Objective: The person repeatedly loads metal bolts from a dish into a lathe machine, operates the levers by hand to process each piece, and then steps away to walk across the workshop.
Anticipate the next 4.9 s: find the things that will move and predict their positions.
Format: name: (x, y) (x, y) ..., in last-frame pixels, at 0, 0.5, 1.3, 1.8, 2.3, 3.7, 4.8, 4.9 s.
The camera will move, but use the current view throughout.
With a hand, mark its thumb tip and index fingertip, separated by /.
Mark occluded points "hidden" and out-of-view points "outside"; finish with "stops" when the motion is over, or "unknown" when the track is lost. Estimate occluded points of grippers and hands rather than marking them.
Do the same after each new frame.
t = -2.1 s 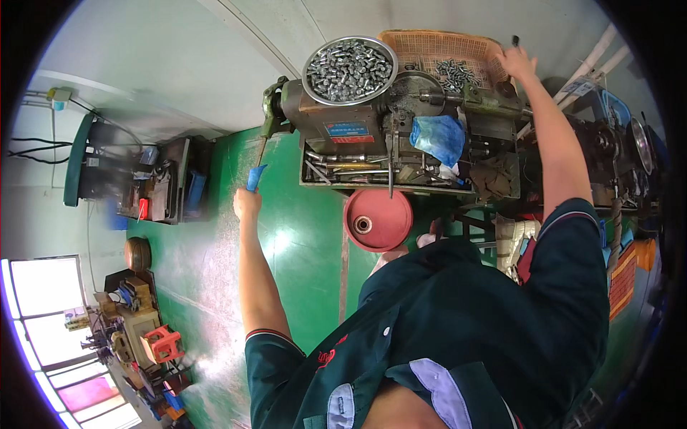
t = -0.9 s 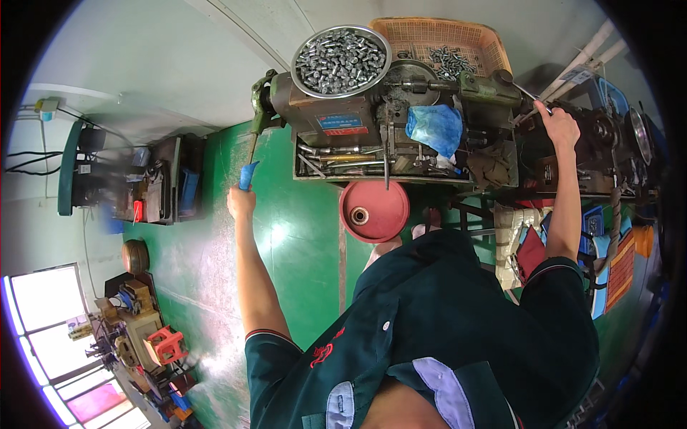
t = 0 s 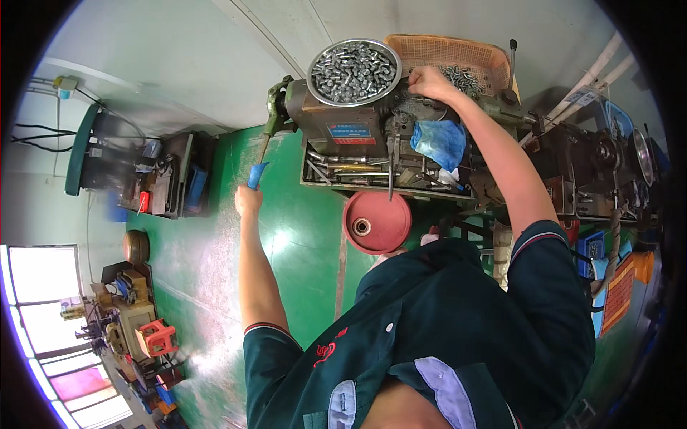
lathe lever with blue-wrapped handle: (259, 162) (282, 159) (283, 159) (282, 160) hidden (261, 162) stops
metal lever with black knob: (512, 66) (512, 66) (512, 66) (512, 66) (512, 66) (535, 105) (531, 112) (530, 111)
small metal bolt: hidden hidden (368, 65) (396, 43) hidden (414, 101) stops
left hand: (256, 187)/(254, 186) (286, 185)/(284, 184) stops
right hand: (411, 89)/(412, 84) (402, 98)/(398, 91) (369, 70)/(372, 66) (399, 40)/(399, 41) (405, 95)/(403, 90) (546, 108)/(559, 112) (542, 123)/(558, 135) (540, 124)/(556, 136)

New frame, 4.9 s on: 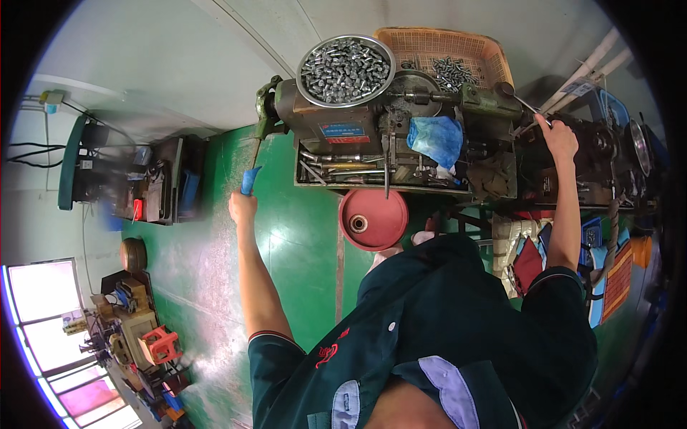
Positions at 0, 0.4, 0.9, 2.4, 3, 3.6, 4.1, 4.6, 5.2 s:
lathe lever with blue-wrapped handle: (253, 167) (255, 163) (270, 162) (276, 162) (274, 163) (269, 164) (252, 165) stops
metal lever with black knob: (531, 108) (516, 63) (516, 63) (516, 63) (516, 63) (516, 63) (516, 63) (536, 104) (536, 111)
small metal bolt: hidden hidden hidden (380, 24) (397, 80) (402, 88) (407, 95) stops
left hand: (249, 194)/(248, 189) (250, 190)/(248, 187) (273, 192)/(269, 191) (280, 191)/(276, 187) (279, 189)/(275, 189) (271, 192)/(268, 191) (248, 193)/(247, 191) stops
right hand: (537, 116)/(554, 127) (477, 60)/(483, 51) (398, 92)/(395, 85) (384, 21)/(382, 18) (397, 92)/(397, 84) (393, 93)/(391, 85) (452, 49)/(459, 46) (545, 106)/(559, 108) (542, 115)/(558, 126)

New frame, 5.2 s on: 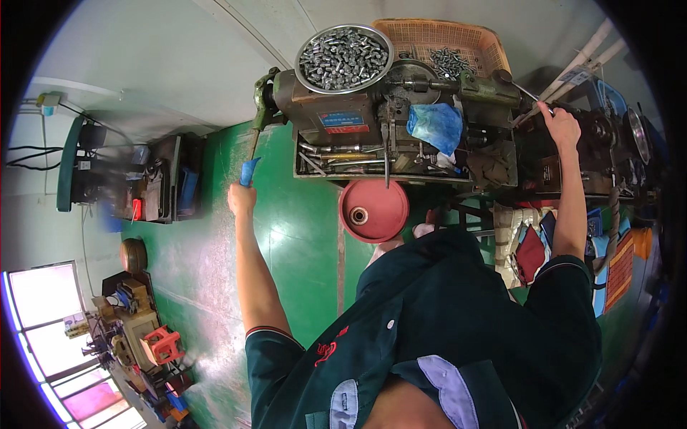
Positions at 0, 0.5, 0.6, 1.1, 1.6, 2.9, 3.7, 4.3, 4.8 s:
lathe lever with blue-wrapped handle: (251, 159) (252, 159) (250, 160) (252, 158) (273, 155) (273, 155) (272, 155) (250, 160) (252, 159)
metal lever with black knob: (534, 97) (533, 97) (529, 96) (513, 50) (513, 50) (513, 50) (513, 50) (513, 50) (528, 66)
small metal bolt: hidden hidden hidden hidden hidden (389, 27) hidden hidden (405, 84)
left hand: (249, 185)/(246, 181) (248, 184)/(247, 180) (247, 186)/(246, 183) (248, 185)/(247, 183) (279, 184)/(276, 182) (279, 184)/(276, 181) (278, 183)/(274, 182) (248, 186)/(247, 183) (247, 185)/(245, 184)
right hand: (540, 102)/(556, 114) (539, 103)/(555, 114) (538, 104)/(553, 113) (424, 64)/(423, 58) (393, 81)/(388, 74) (393, 31)/(395, 24) (391, 85)/(387, 77) (397, 75)/(399, 69) (521, 59)/(531, 61)

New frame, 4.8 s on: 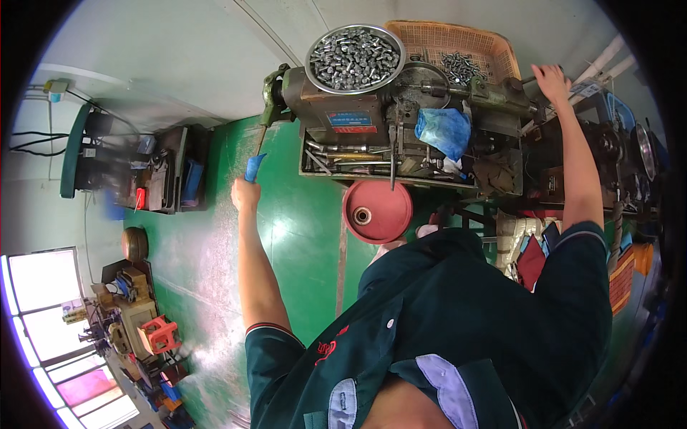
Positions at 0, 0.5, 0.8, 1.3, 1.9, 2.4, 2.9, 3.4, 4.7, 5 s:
lathe lever with blue-wrapped handle: (258, 154) (256, 155) (256, 155) (257, 154) (256, 155) (273, 154) (279, 152) (280, 150) (278, 152) (258, 153)
metal lever with black knob: (539, 75) (541, 104) (542, 106) (542, 107) (532, 65) stops
small metal bolt: (418, 87) (418, 87) (418, 87) (418, 87) (418, 87) (422, 60) (426, 32) hidden hidden hidden
left hand: (251, 181)/(250, 179) (250, 182)/(251, 178) (251, 181)/(251, 177) (252, 181)/(252, 177) (252, 179)/(250, 176) (276, 182)/(273, 181) (283, 180)/(279, 177) (282, 179)/(279, 176) (282, 179)/(278, 178) (253, 184)/(251, 180)
right hand: (532, 68)/(541, 70) (549, 112)/(565, 123) (548, 112)/(565, 128) (547, 113)/(564, 129) (493, 62)/(499, 55) (401, 83)/(400, 76) (426, 38)/(432, 36) (337, 41)/(359, 34) (401, 86)/(397, 77) (402, 81)/(401, 74)

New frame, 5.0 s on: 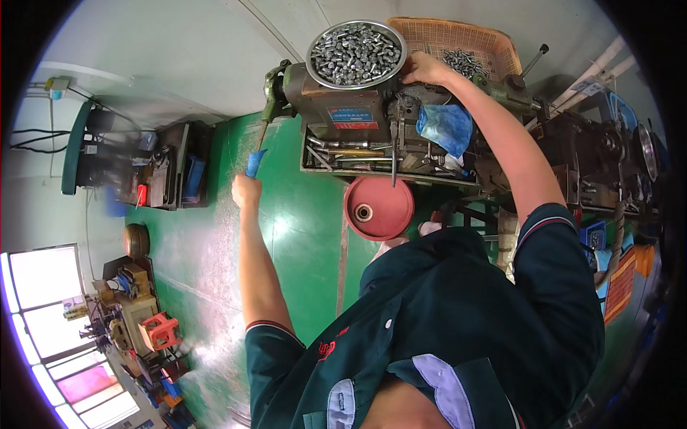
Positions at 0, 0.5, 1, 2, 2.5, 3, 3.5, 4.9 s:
lathe lever with blue-wrapped handle: (259, 150) (256, 152) (256, 152) (256, 153) (257, 152) (278, 150) stops
metal lever with black knob: (534, 61) (539, 72) (544, 103) (544, 98) (527, 57) stops
left hand: (254, 180)/(252, 177) (252, 177)/(252, 175) (251, 180)/(252, 175) (251, 179)/(250, 176) (255, 180)/(253, 178) (284, 178)/(281, 175) stops
right hand: (403, 78)/(402, 71) (537, 63)/(545, 67) (553, 114)/(567, 124) (554, 103)/(567, 103) (406, 77)/(404, 70) (411, 75)/(410, 69) (348, 29)/(343, 25) (403, 83)/(402, 77)

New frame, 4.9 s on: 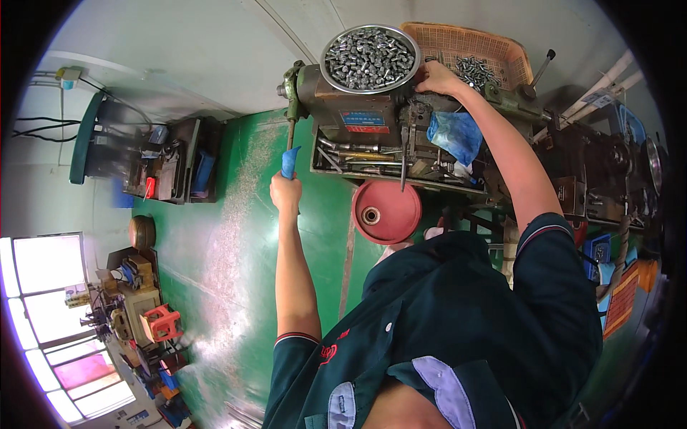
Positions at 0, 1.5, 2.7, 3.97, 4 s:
lathe lever with blue-wrapped handle: (290, 148) (269, 150) (267, 152) (291, 148) (291, 148)
metal lever with black knob: (542, 69) (555, 109) (551, 113) (539, 66) (539, 66)
left hand: (292, 177)/(290, 174) (263, 176)/(261, 172) (263, 178)/(262, 174) unknown
right hand: (418, 89)/(417, 82) (567, 116)/(580, 124) (562, 122)/(576, 129) (438, 38)/(441, 35) (427, 34)/(430, 32)

